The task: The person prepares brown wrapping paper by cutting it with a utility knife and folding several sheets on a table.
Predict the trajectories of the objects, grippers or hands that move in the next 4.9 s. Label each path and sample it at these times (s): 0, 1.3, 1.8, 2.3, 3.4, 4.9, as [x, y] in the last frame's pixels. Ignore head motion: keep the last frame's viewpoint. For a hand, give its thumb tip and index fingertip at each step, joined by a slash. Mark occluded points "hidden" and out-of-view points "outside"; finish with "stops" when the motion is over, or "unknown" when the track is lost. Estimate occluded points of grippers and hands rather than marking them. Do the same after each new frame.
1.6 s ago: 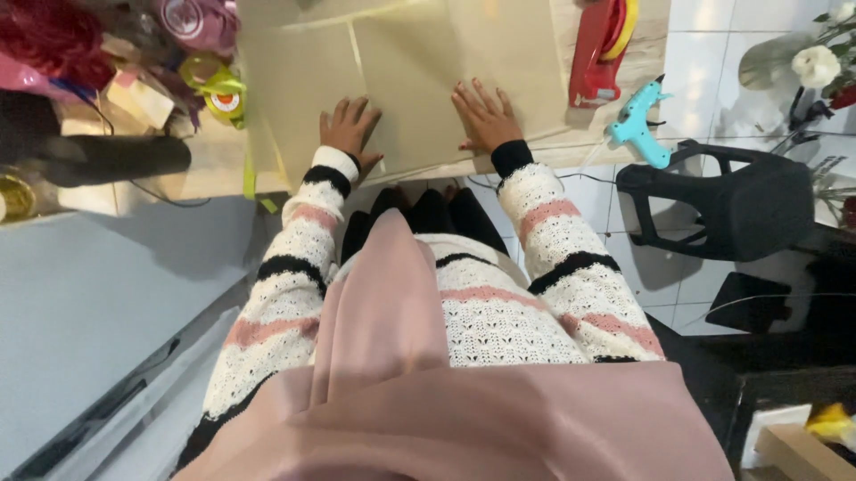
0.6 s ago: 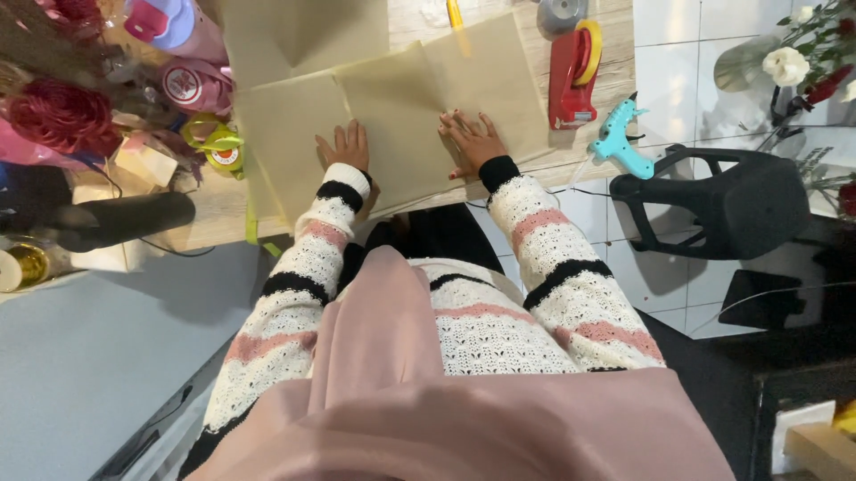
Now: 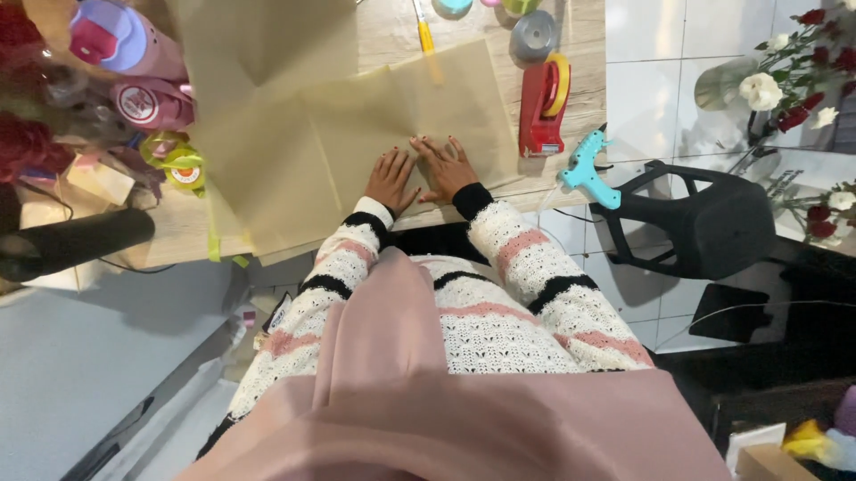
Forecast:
yellow utility knife: [427, 40] [427, 40] [427, 40] [396, 35] [434, 249] [434, 233]
large brown wrapping paper sheet: [341, 158] [321, 158] [314, 171] stops
left hand: [422, 188]/[417, 153] [420, 193]/[415, 153] [423, 205]/[412, 154] [421, 206]/[409, 155] [413, 193]/[412, 164] [420, 205]/[413, 172]
right hand: [419, 199]/[412, 138] [396, 119]/[386, 77] [402, 55]/[403, 46] [377, 6]/outside [429, 256]/[429, 244] [433, 235]/[428, 226]

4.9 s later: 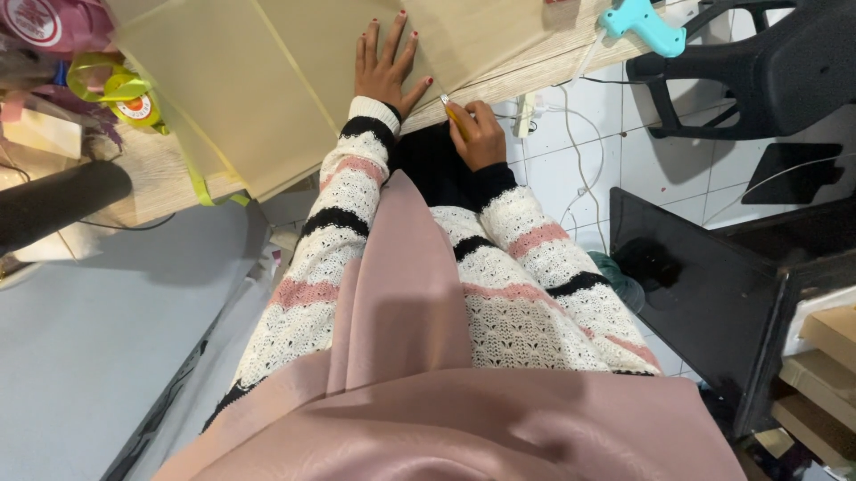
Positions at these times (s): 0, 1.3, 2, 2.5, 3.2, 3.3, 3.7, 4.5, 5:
yellow utility knife: [455, 118] [455, 67] [445, 71] [438, 58] [426, 12] [422, 4] outside outside outside
large brown wrapping paper sheet: [294, 73] [286, 59] [289, 56] [289, 60] [285, 55] [282, 56] [280, 63] [291, 81] [293, 78]
left hand: [433, 80]/[417, 36] [437, 86]/[405, 17] [438, 89]/[405, 15] [408, 66]/[408, 18] [407, 78]/outside [406, 77]/outside [362, 1]/outside outside [383, 38]/outside
right hand: [456, 115]/[448, 103] [459, 78]/[451, 62] [448, 76]/[438, 63] [440, 61]/[434, 50] [430, 20]/[421, 3] [427, 15]/outside [428, 6]/outside outside outside

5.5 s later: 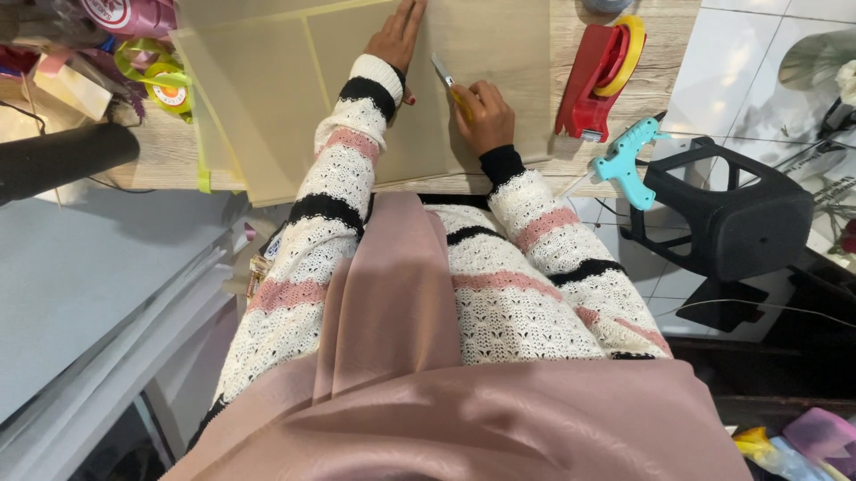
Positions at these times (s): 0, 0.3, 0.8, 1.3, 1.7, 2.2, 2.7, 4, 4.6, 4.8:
yellow utility knife: [457, 96] [454, 103] [457, 105] [453, 101] [444, 67] [439, 52] [437, 29] [464, 13] stops
large brown wrapping paper sheet: [317, 99] [316, 99] [310, 95] [313, 94] [313, 96] [316, 101] [316, 119] [302, 121] stops
small brown wrapping paper piece: hidden hidden hidden hidden hidden hidden hidden [435, 105] [423, 84] [423, 84]
left hand: [410, 108]/outside [411, 107]/[421, 1] [411, 105]/[417, 2] [414, 101]/outside [406, 100]/outside [393, 46]/outside [395, 58]/[418, 10] [262, 172]/[207, 156] [229, 167]/[229, 162] [234, 169]/[216, 153]
right hand: [457, 99]/[455, 87] [456, 105]/[454, 94] [458, 111]/[456, 96] [453, 104]/[450, 91] [446, 69]/[444, 56] [441, 55]/[438, 44] [439, 37]/[435, 21] [390, 153]/[391, 143] [402, 156]/[412, 143] [399, 156]/[407, 143]

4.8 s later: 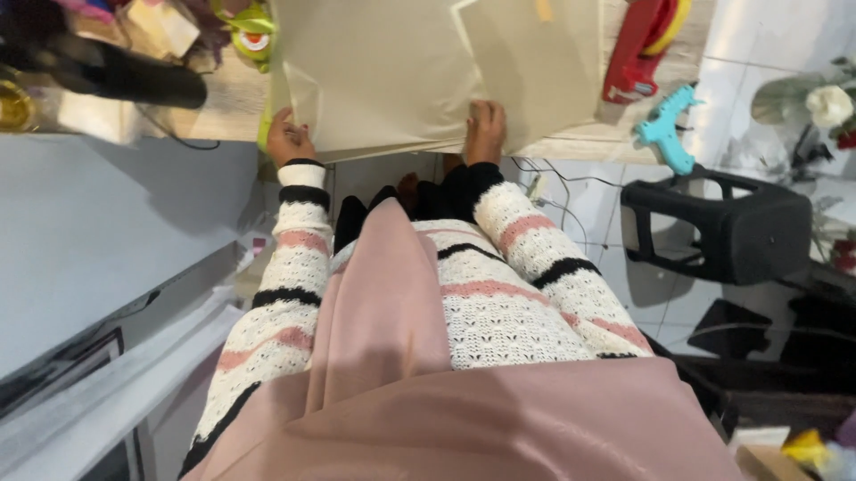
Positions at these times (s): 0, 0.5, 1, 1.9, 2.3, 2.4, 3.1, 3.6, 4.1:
large brown wrapping paper sheet: [381, 75] [391, 64] [369, 79] [366, 77] [358, 81] [372, 79] [376, 73] [373, 69] [380, 67]
left hand: [301, 126]/[289, 105] [307, 125]/[309, 96] [303, 147]/[289, 117] [335, 135]/[340, 129] [365, 150]/[341, 127] [374, 152]/[336, 124] [379, 146]/[353, 117] stops
right hand: [468, 110]/[478, 97] [476, 123]/[505, 102] [466, 117]/[488, 94] [368, 151]/[344, 143] [374, 113]/[356, 93] [377, 96]/[356, 53] [381, 97]/[356, 60] [377, 93]/[350, 59] [396, 38]/[380, 1]

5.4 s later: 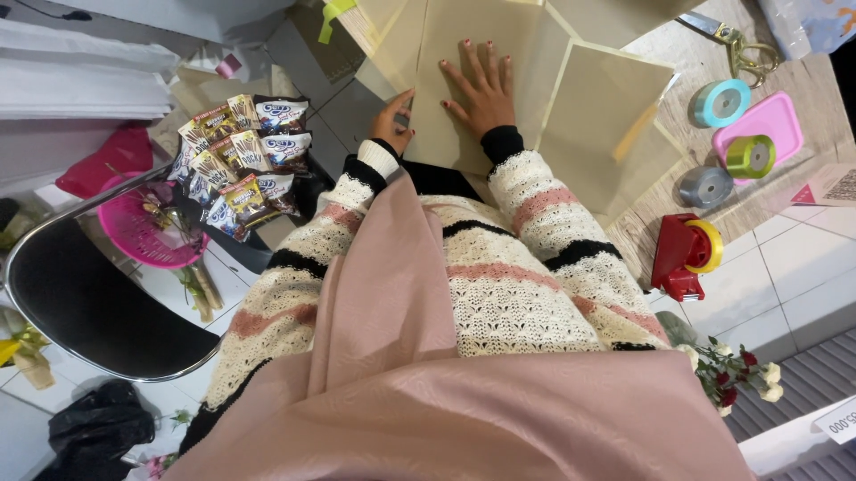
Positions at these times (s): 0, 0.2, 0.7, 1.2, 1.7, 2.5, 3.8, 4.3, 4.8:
large brown wrapping paper sheet: [468, 83] [465, 83] [463, 84] [458, 84] [446, 86] [460, 76] [464, 73] [473, 60] [473, 54]
left hand: [409, 128]/[414, 88] [408, 129]/[414, 88] [406, 129]/[413, 88] [403, 130]/[409, 91] [465, 142]/[484, 129] [490, 127]/[503, 109] [502, 149]/[514, 109] [503, 172]/[520, 104] [504, 173]/[521, 98]
right hand: [438, 103]/[441, 58] [439, 103]/[440, 60] [437, 101]/[438, 59] [437, 100]/[437, 57] [468, 94]/[447, 49] [508, 63]/[502, 28] [566, 102]/[568, 73] [627, 124]/[635, 127] [639, 140]/[644, 136]

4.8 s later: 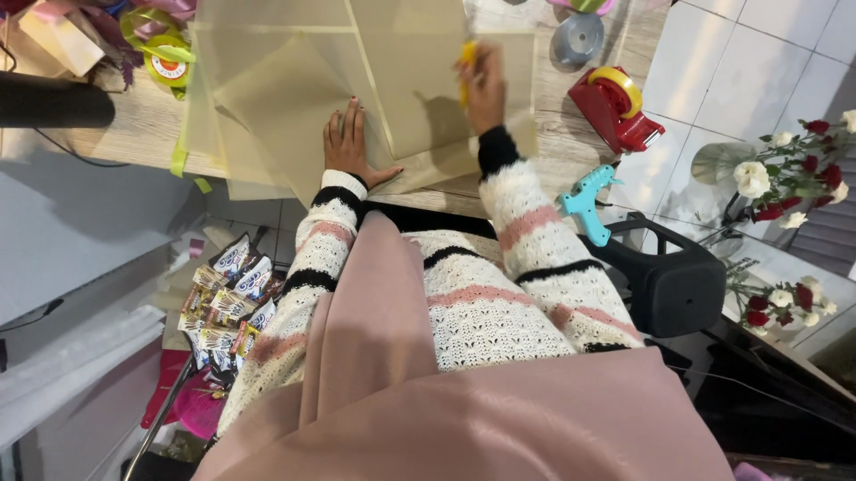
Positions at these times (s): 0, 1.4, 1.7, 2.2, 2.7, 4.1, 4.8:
yellow utility knife: [467, 64] [415, 107] [414, 99] [417, 171] [420, 207] [415, 196] [420, 195]
large brown wrapping paper sheet: [297, 110] [301, 117] [298, 116] [295, 115] [298, 124] stops
small brown wrapping paper piece: [415, 69] [392, 58] [400, 109] stops
left hand: [404, 169]/[361, 107] [403, 169]/[359, 108] [401, 169]/[357, 108] [377, 143]/[359, 110] [384, 143]/[365, 110] stops
right hand: [466, 60]/[469, 52] [422, 118]/[407, 96] [420, 111]/[412, 87] [414, 192]/[417, 163] [420, 224]/[417, 199] [409, 202]/[410, 186] [418, 194]/[413, 184]

